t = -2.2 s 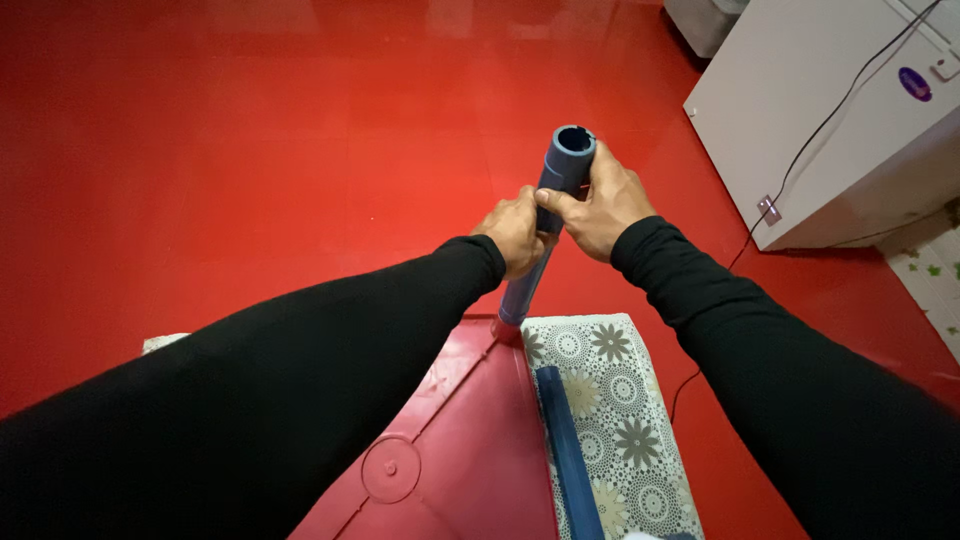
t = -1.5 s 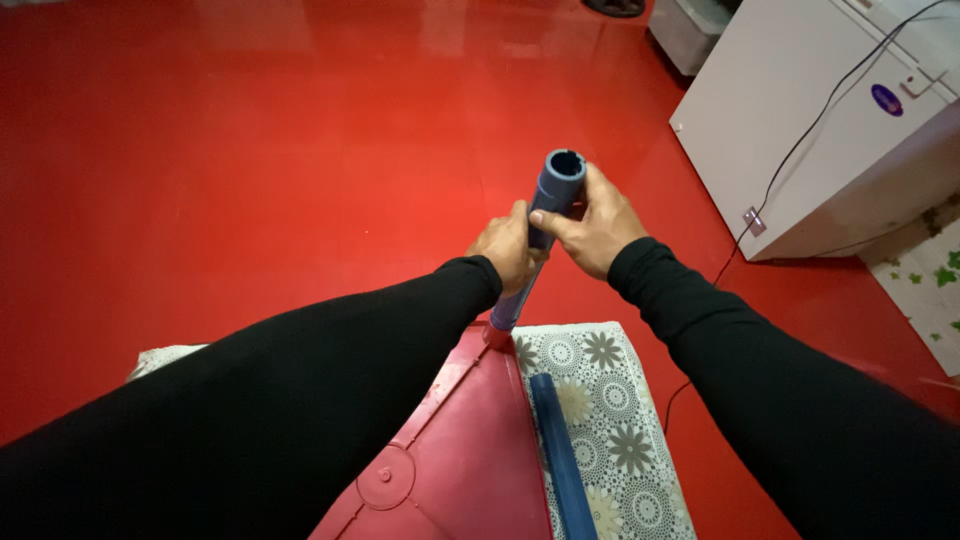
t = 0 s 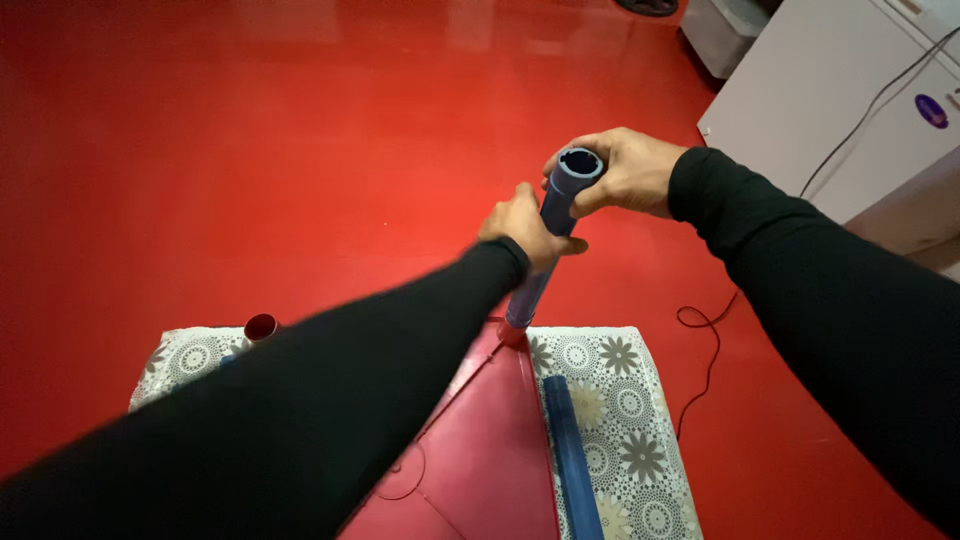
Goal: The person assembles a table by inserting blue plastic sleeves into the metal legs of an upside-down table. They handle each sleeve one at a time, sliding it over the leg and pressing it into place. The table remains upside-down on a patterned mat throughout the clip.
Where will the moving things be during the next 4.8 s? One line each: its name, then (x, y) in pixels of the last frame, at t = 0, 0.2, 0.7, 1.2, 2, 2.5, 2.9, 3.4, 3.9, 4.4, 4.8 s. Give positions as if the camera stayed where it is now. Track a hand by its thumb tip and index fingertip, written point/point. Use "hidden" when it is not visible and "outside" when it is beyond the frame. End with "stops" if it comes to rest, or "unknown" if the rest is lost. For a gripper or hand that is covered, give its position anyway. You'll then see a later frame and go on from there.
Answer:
blue plastic table leg: (545, 252) (544, 257) (543, 263) (549, 251) (547, 257) (548, 262) (557, 256) (556, 254) (568, 241) (555, 259) (550, 257)
left hand: (578, 253)/(533, 209) (549, 268)/(565, 222) (545, 262)/(557, 233) (571, 253)/(536, 226) (558, 253)/(560, 237) (571, 260)/(577, 237) (599, 252)/(549, 219) (582, 253)/(571, 227) (607, 233)/(571, 207) (572, 242)/(577, 217) (579, 244)/(579, 224)
right hand: (575, 215)/(553, 177) (546, 206)/(575, 155) (547, 199)/(594, 182) (566, 203)/(561, 154) (555, 186)/(617, 153) (557, 199)/(600, 186) (597, 208)/(585, 174) (598, 209)/(590, 147) (599, 205)/(584, 157) (567, 204)/(620, 182) (556, 180)/(621, 183)

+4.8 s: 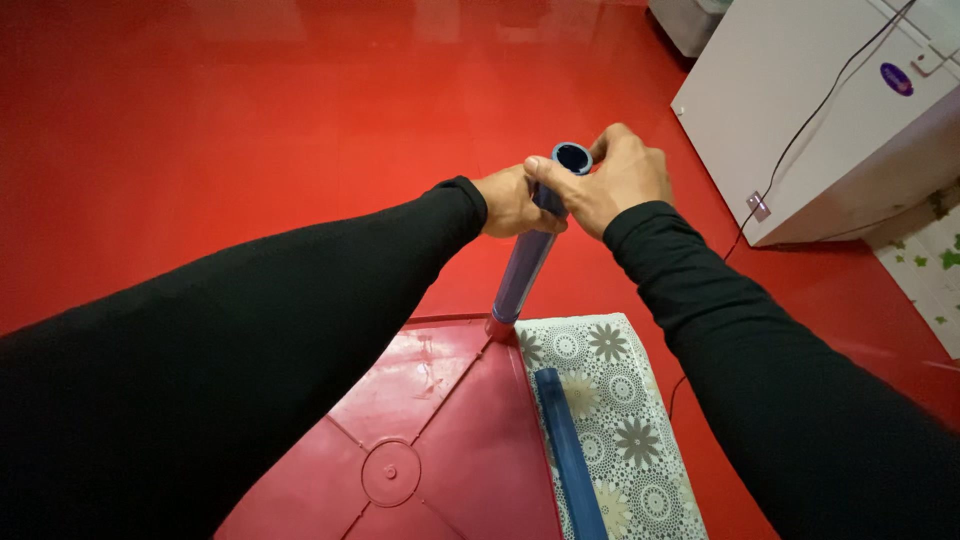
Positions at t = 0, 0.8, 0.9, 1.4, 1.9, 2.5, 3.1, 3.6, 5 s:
blue plastic table leg: (533, 245) (530, 245) (529, 249) (529, 253) (561, 211) (531, 256) (530, 255) (530, 248) (533, 246)
left hand: (560, 230)/(560, 210) (557, 248)/(557, 211) (540, 241)/(540, 208) (547, 244)/(547, 214) (575, 229)/(546, 215) (539, 254)/(546, 237) (544, 253)/(545, 210) (559, 249)/(514, 218) (546, 242)/(541, 199)
right hand: (535, 166)/(600, 167) (538, 149)/(621, 124) (533, 168)/(608, 158) (535, 185)/(581, 179) (585, 192)/(567, 164) (523, 190)/(583, 170) (535, 191)/(570, 173) (557, 205)/(542, 175) (545, 184)/(580, 166)

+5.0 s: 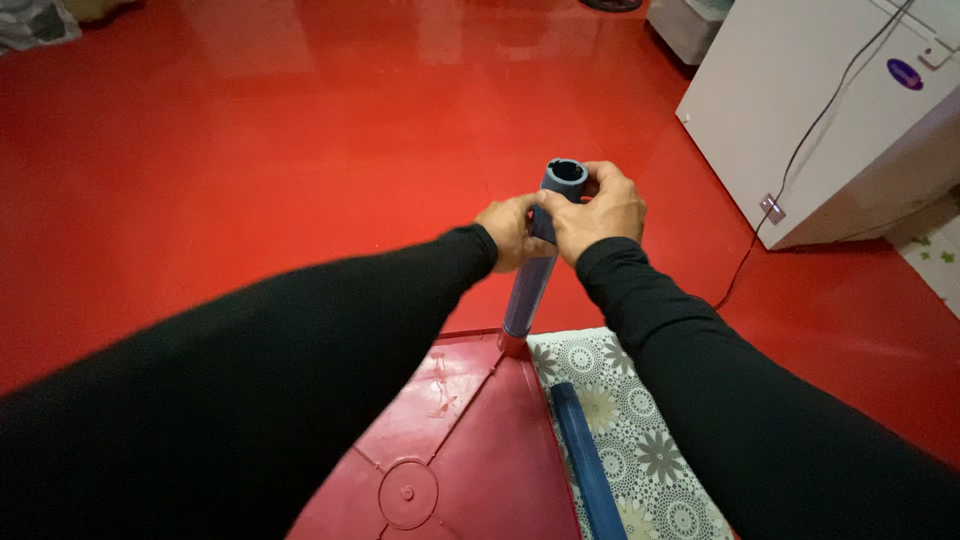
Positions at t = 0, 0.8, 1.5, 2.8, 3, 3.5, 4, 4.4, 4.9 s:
left hand: (549, 253)/(542, 210) (569, 253)/(528, 223) (539, 259)/(545, 234) (549, 267)/(549, 215) (548, 251)/(555, 222) (557, 250)/(555, 211) (574, 242)/(539, 215) (574, 239)/(533, 211) (549, 243)/(566, 206)
right hand: (545, 196)/(579, 176) (565, 211)/(565, 167) (528, 200)/(586, 182) (537, 192)/(601, 165) (538, 195)/(588, 180) (547, 192)/(583, 180) (559, 195)/(569, 160) (562, 197)/(564, 160) (525, 187)/(587, 159)

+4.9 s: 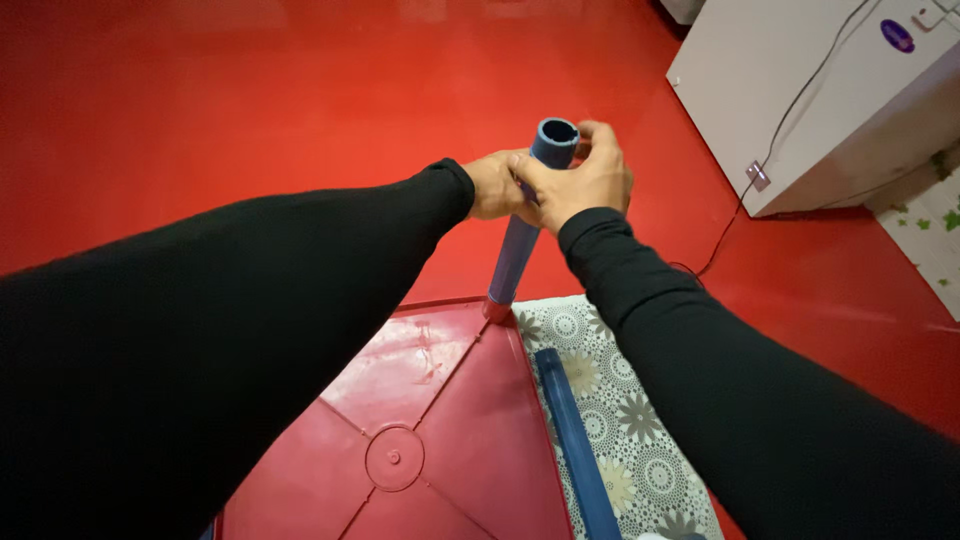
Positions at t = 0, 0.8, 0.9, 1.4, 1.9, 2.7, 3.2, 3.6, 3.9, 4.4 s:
blue plastic table leg: (523, 226) (529, 228) (530, 227) (529, 225) (517, 205) stops
left hand: (543, 219)/(560, 182) (558, 213)/(538, 187) (559, 215)/(539, 187) (556, 216)/(536, 177) (522, 275)/(478, 214) (450, 345)/(414, 273) (366, 360)/(314, 294) (292, 394)/(238, 333) (265, 419)/(210, 364) (273, 471)/(242, 458)
right hand: (519, 161)/(582, 132) (546, 167)/(568, 143) (546, 167)/(569, 135) (545, 170)/(576, 123) (517, 272)/(563, 200) (472, 337)/(491, 257) (386, 343)/(398, 255) (315, 361)/(324, 269) (283, 382)/(283, 292) (275, 418)/(270, 355)

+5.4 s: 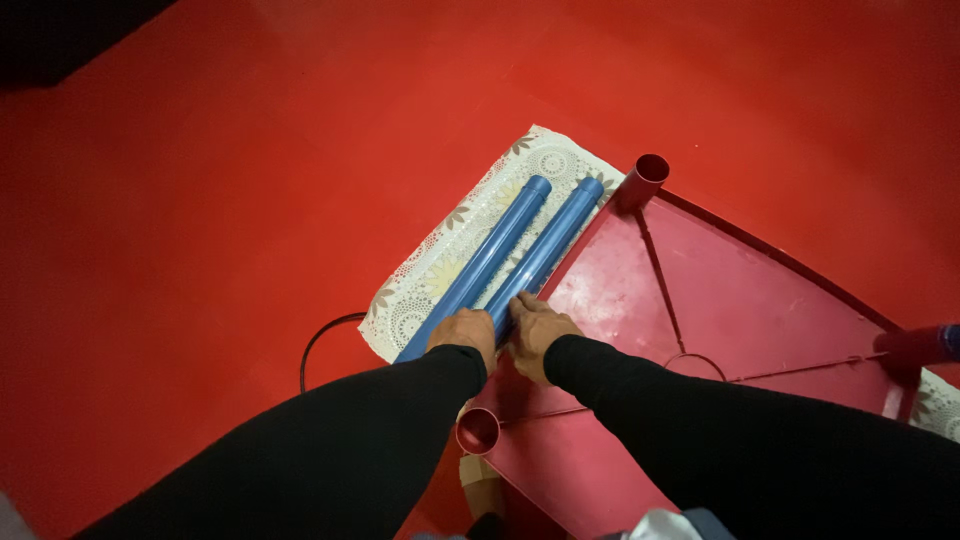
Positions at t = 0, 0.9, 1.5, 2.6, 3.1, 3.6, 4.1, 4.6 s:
blue plastic table leg: (525, 282) (526, 288) (567, 294) outside outside outside (944, 333) outside
left hand: (485, 355)/(477, 336) (503, 357)/(481, 330) (522, 347)/(492, 326) (715, 225)/(677, 211) (712, 224)/(713, 182) (774, 177)/(819, 110) (733, 257)/(740, 208) (780, 151)/(789, 104)
right hand: (512, 346)/(516, 295) (515, 351)/(527, 312) (535, 329)/(553, 288) (712, 181)/(774, 133) (910, 33)/(888, 40) (753, 188)/(797, 124) (690, 260)/(714, 204) (820, 97)/(862, 22)

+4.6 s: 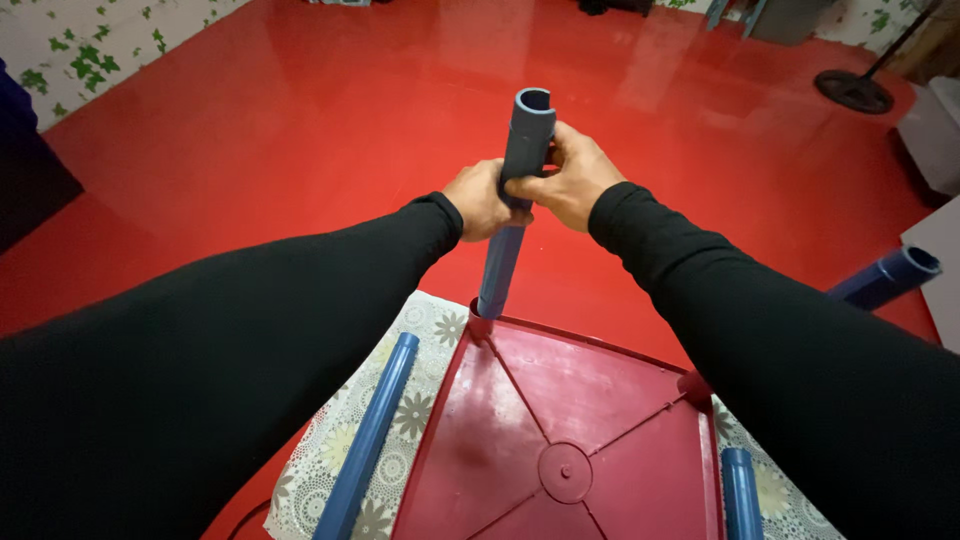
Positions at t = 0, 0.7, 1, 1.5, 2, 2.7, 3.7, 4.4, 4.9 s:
blue plastic table leg: (510, 220) (511, 229) (510, 236) (507, 242) (505, 248) (505, 255) (509, 257) (504, 267) (507, 258)
left hand: (527, 221)/(524, 193) (528, 228)/(522, 204) (526, 236)/(519, 214) (523, 245)/(516, 224) (522, 254)/(516, 228) (516, 241)/(514, 228) (541, 219)/(505, 203) (499, 259)/(514, 240) (520, 248)/(508, 222)
right hand: (517, 189)/(521, 148) (516, 195)/(522, 159) (513, 203)/(520, 167) (510, 215)/(515, 179) (508, 228)/(513, 191) (496, 178)/(559, 147) (527, 196)/(512, 160) (493, 208)/(535, 191) (514, 210)/(520, 185)

